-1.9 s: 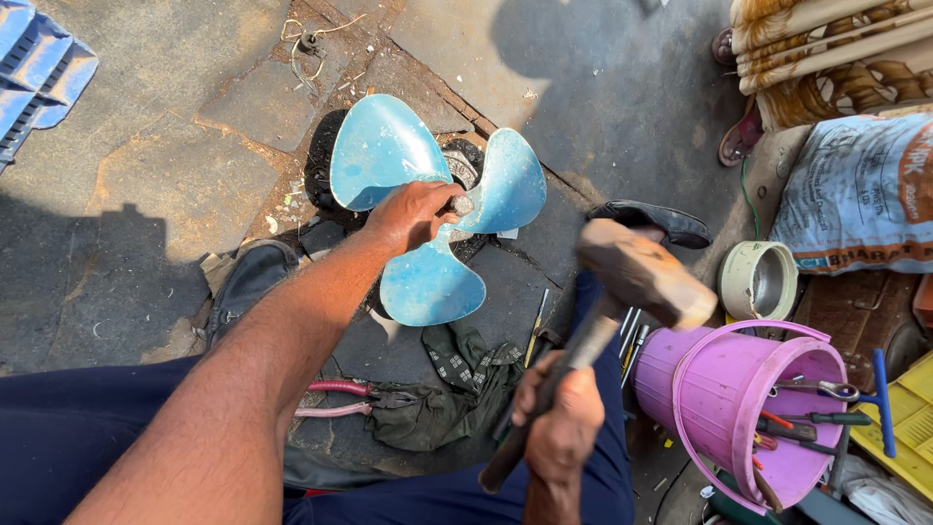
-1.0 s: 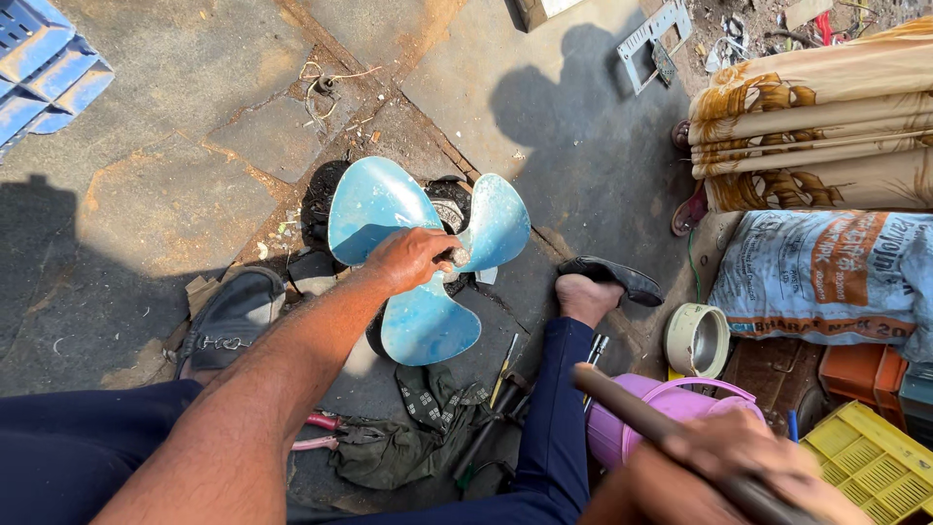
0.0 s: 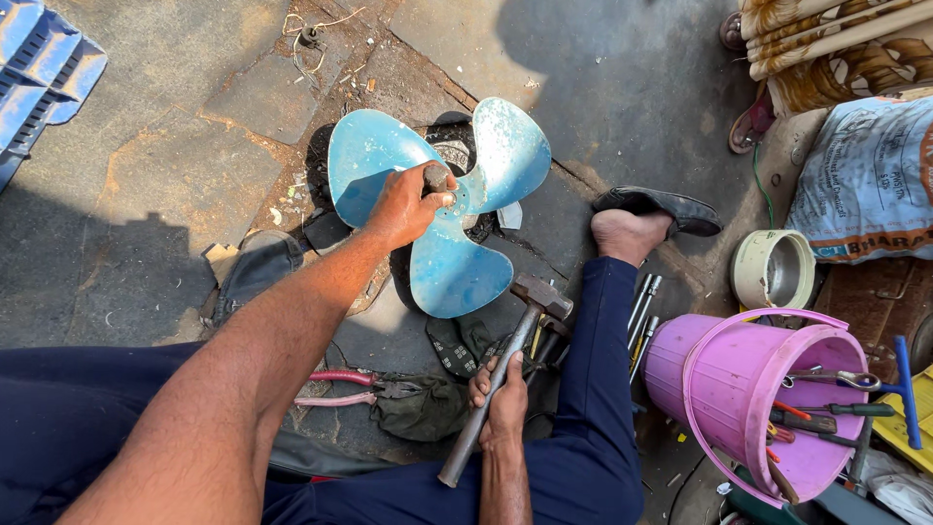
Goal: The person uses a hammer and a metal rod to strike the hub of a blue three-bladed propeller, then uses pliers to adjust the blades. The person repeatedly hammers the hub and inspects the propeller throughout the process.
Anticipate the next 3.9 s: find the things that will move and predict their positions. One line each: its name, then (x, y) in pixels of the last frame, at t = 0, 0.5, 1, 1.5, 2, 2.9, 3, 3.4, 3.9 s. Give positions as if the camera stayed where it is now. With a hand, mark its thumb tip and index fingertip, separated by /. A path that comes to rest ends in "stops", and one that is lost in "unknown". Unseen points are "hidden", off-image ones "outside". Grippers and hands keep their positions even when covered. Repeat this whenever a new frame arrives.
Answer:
small sledgehammer with metal handle: (513, 350) (499, 359) (498, 361) (498, 361) (497, 360) (599, 291) (722, 287) (526, 292) (497, 281)
short metal rod: (436, 179) (427, 165) (423, 166) (422, 165) (419, 164) (453, 196) (455, 197) (463, 214) (458, 217)
left hand: (451, 198)/(448, 187) (441, 190)/(439, 178) (441, 187)/(436, 175) (440, 187)/(435, 174) (438, 185)/(432, 170) (453, 213)/(454, 193) (457, 213)/(457, 191) (453, 211)/(466, 188) (459, 222)/(467, 209)
right hand: (523, 353)/(491, 367) (510, 359)/(482, 374) (508, 362)/(480, 376) (507, 362)/(480, 376) (506, 362)/(479, 376) (591, 341)/(552, 343) (667, 370)/(621, 347) (523, 306)/(505, 328) (496, 307)/(492, 333)

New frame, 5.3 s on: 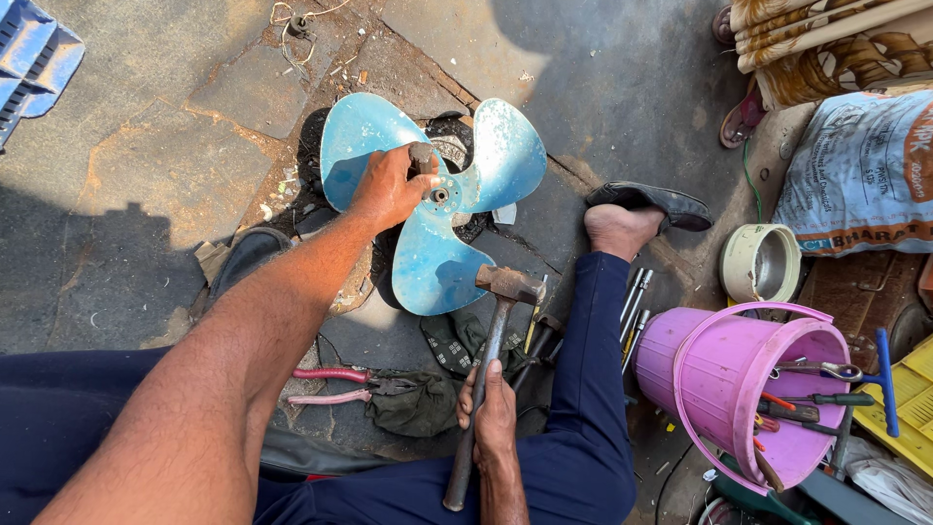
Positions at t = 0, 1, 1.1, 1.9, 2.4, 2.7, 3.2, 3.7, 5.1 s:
small sledgehammer with metal handle: (491, 353) (515, 279) (576, 286) (764, 422) (524, 307) (784, 455) (503, 342) (492, 361) (522, 350)
short metal rod: (423, 159) (455, 192) (455, 194) (458, 192) (463, 209) (460, 213) (444, 166) (370, 129) (359, 289)
left hand: (436, 182)/(431, 172) (444, 207)/(458, 183) (451, 209)/(457, 187) (457, 207)/(457, 182) (447, 214)/(467, 196) (450, 219)/(463, 201) (452, 182)/(443, 166) (389, 143)/(366, 136) (389, 298)/(370, 306)
right hand: (500, 361)/(468, 382) (523, 318)/(498, 332) (576, 334)/(539, 338) (858, 416)/(768, 416) (533, 360)/(505, 376) (919, 425)/(800, 407) (519, 353)/(486, 374) (497, 368)/(473, 386) (520, 363)/(491, 376)

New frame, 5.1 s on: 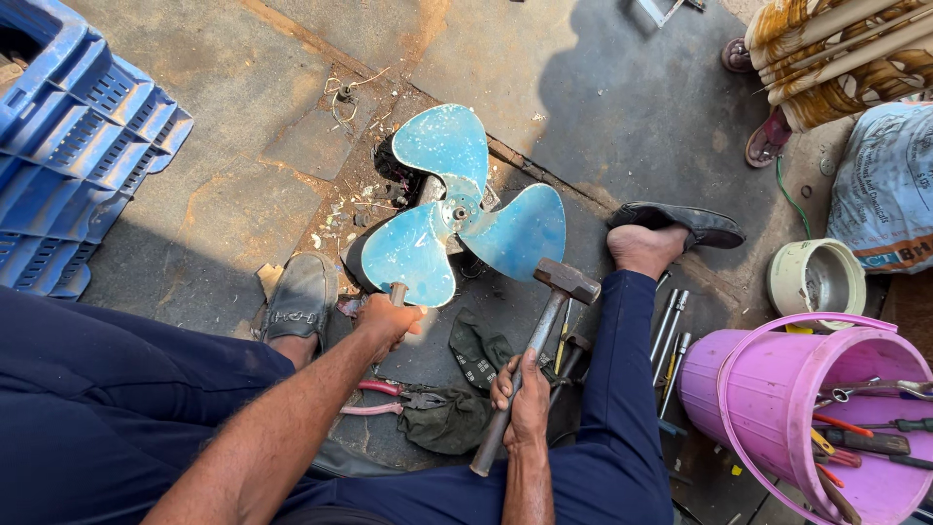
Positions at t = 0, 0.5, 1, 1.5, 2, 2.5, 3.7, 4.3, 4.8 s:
small sledgehammer with metal handle: (538, 340) (540, 337) (558, 340) (567, 345) (562, 346) (556, 341) (535, 296) (496, 294) (566, 330)
short metal rod: (397, 296) (389, 191) (403, 271) (408, 283) (411, 193) (417, 191) (450, 209) (453, 220) (450, 186)
left hand: (422, 303)/(407, 311) (396, 204)/(376, 195) (423, 285)/(408, 287) (424, 295)/(408, 299) (422, 199)/(414, 186) (429, 197)/(424, 184) (457, 218)/(455, 198) (436, 223)/(459, 205) (457, 200)/(457, 189)
right hand: (536, 351)/(512, 367) (539, 348)/(514, 363) (556, 352)/(529, 363) (565, 357)/(536, 366) (559, 357)/(532, 366) (554, 352)/(528, 362) (528, 343)/(502, 356) (493, 319)/(477, 342) (551, 360)/(529, 366)

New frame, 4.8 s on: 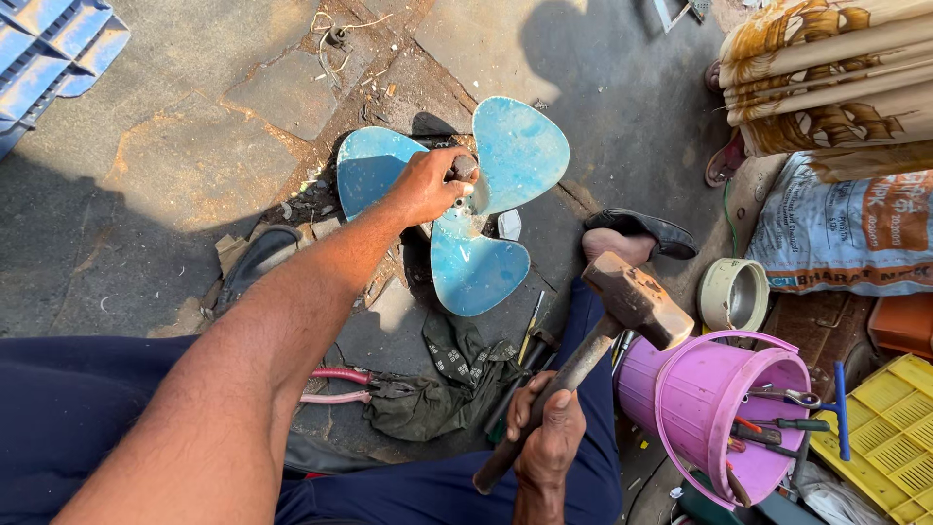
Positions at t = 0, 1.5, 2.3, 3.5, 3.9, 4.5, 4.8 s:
small sledgehammer with metal handle: (583, 360) (539, 369) (509, 341) (699, 421) (787, 391) (698, 354) (554, 299)
short metal rod: (462, 171) (449, 166) (454, 209) (468, 202) (475, 214) (472, 207) (480, 205)
left hand: (468, 188)/(468, 175) (457, 185)/(455, 172) (448, 220)/(467, 203) (464, 219)/(474, 194) stops
right hand: (570, 393)/(535, 387) (525, 392)/(502, 399) (503, 367)/(478, 378) (697, 400)/(669, 371) (715, 429)/(653, 401) (658, 421)/(600, 396) (552, 349)/(527, 349)

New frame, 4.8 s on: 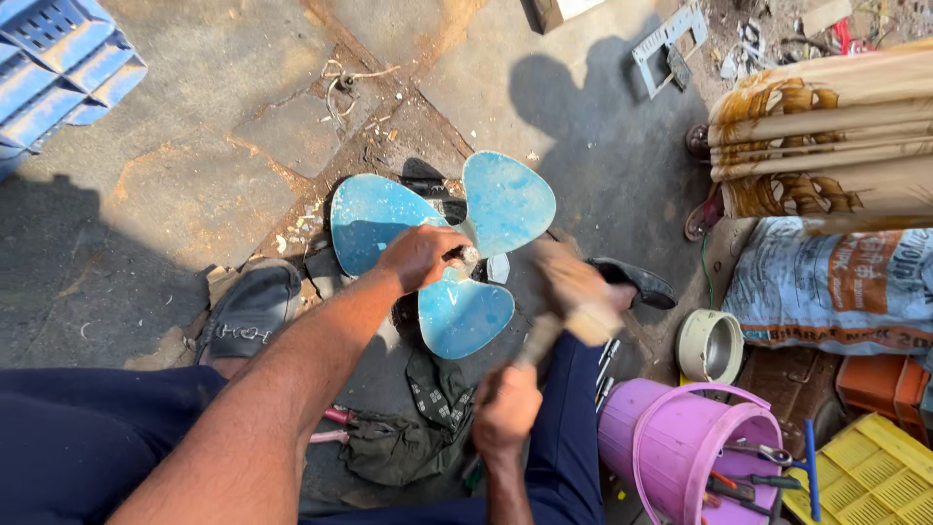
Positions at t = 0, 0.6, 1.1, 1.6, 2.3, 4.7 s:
small sledgehammer with metal handle: (536, 344) (476, 400) (458, 389) (485, 370) (464, 331) (485, 330)
short metal rod: (465, 255) (457, 235) (459, 239) (440, 271) (426, 235) (449, 250)
left hand: (454, 267)/(463, 247) (459, 251)/(459, 232) (452, 254)/(459, 238) (420, 275)/(447, 266) (435, 247)/(433, 229) (437, 264)/(462, 243)
right hand: (536, 393)/(513, 393) (484, 419)/(452, 437) (462, 401)/(437, 425) (487, 389)/(457, 407) (471, 335)/(448, 361) (488, 371)/(472, 392)

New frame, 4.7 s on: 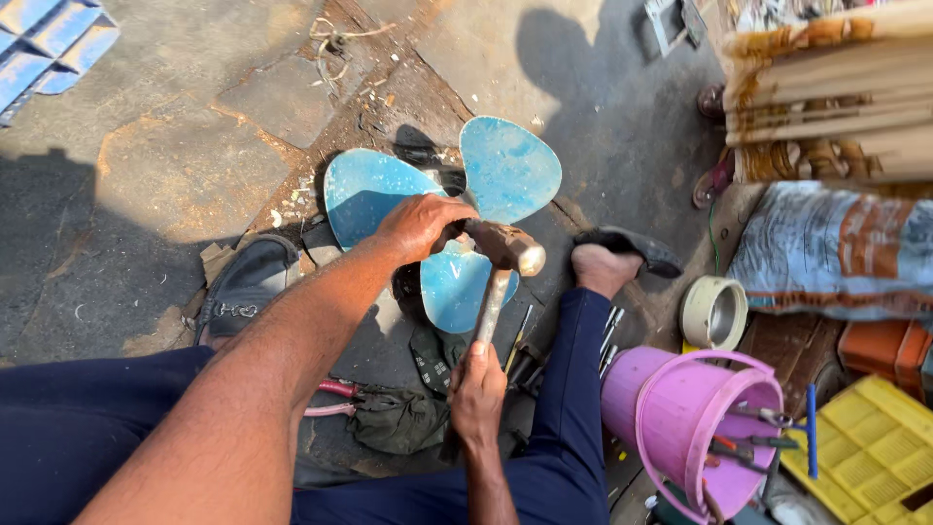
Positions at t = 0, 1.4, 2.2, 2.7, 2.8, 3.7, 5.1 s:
small sledgehammer with metal handle: (488, 311) (459, 370) stops
short metal rod: (458, 226) (438, 197) (423, 209) (416, 206) stops
left hand: (444, 239)/(472, 219) (448, 215)/(448, 199) (435, 215)/(432, 204) (427, 210)/(421, 198) stops
right hand: (489, 353)/(470, 372) (466, 390)/(435, 409) stops

